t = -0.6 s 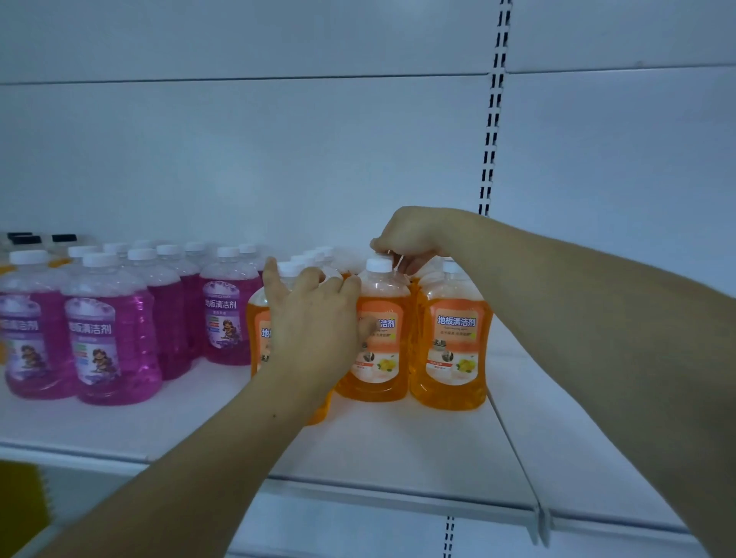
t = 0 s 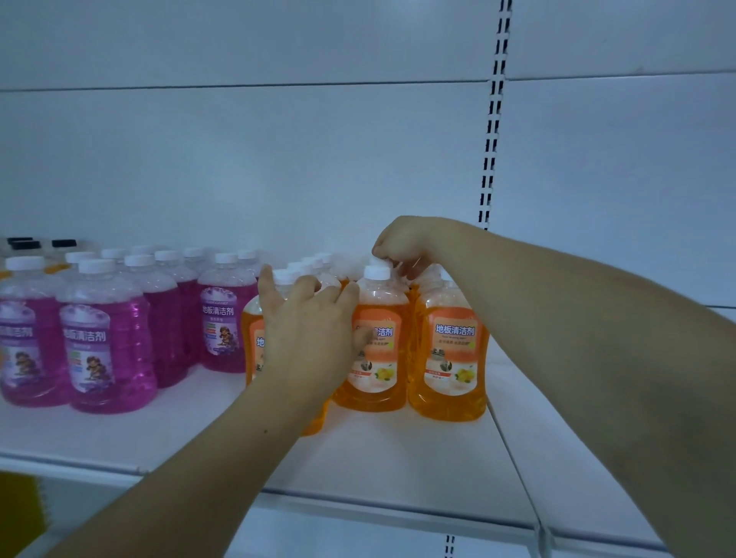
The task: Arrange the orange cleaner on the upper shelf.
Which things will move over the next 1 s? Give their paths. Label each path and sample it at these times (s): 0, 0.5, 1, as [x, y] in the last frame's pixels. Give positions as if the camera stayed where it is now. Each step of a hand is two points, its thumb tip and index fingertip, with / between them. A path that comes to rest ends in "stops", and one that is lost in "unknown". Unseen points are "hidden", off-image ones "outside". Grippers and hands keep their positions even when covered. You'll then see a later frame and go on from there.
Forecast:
right hand: [382, 257]/[383, 267] [379, 247]/[387, 254] [412, 280]/[434, 267]

